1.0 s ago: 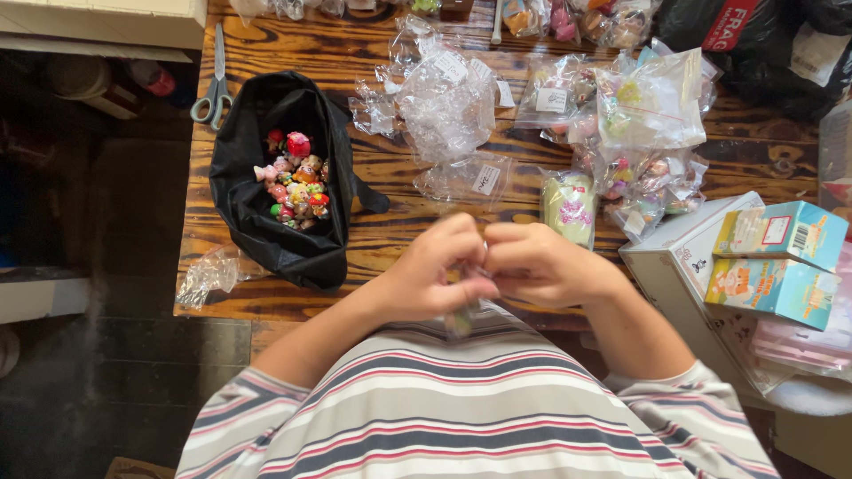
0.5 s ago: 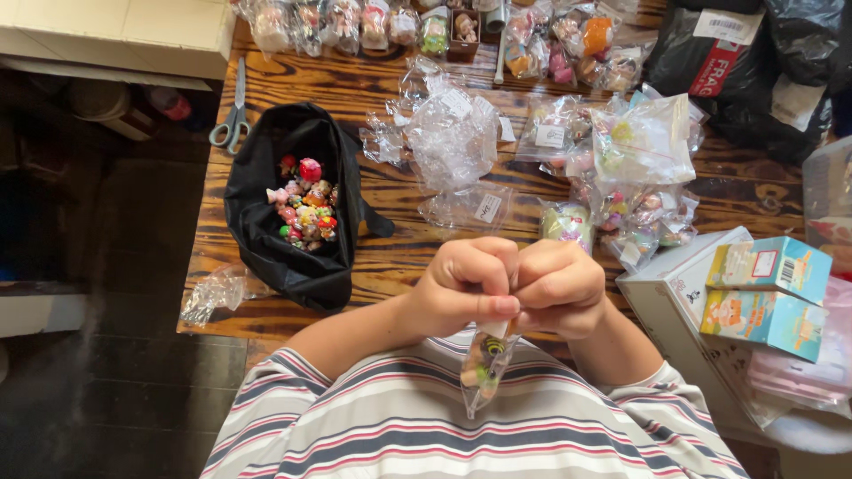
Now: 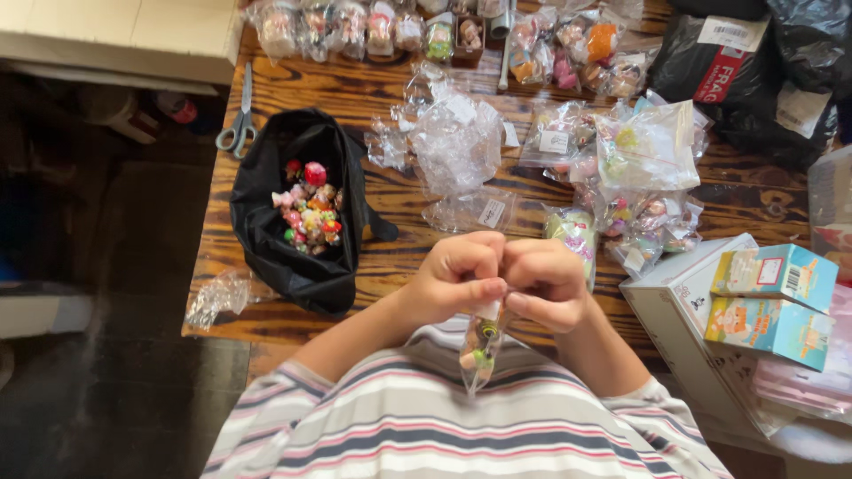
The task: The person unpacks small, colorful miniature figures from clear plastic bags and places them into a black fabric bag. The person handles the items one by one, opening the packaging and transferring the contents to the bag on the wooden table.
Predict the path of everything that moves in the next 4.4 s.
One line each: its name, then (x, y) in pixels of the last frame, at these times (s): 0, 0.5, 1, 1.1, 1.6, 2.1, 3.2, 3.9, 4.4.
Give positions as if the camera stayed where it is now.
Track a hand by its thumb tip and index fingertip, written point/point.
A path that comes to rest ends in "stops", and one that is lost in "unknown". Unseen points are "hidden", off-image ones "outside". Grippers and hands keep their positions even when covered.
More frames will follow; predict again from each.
small clear plastic bag of miniature figures: (481, 346) (486, 372) (487, 371) (479, 288) (461, 218) (463, 233) (465, 220) (466, 223) (463, 232)
left hand: (505, 288)/(481, 291) (529, 354)/(486, 334) (510, 308)/(487, 314) (492, 251)/(485, 253) (452, 240)/(455, 190) (453, 253)/(471, 209) (455, 245)/(457, 197) (466, 250)/(455, 197) (462, 249)/(447, 214)
right hand: (513, 303)/(515, 298) (521, 338)/(527, 336) (522, 314)/(528, 313) (506, 264)/(513, 262) (486, 227)/(494, 197) (486, 230)/(486, 221) (471, 248)/(490, 202) (473, 241)/(490, 219) (488, 233)/(481, 233)

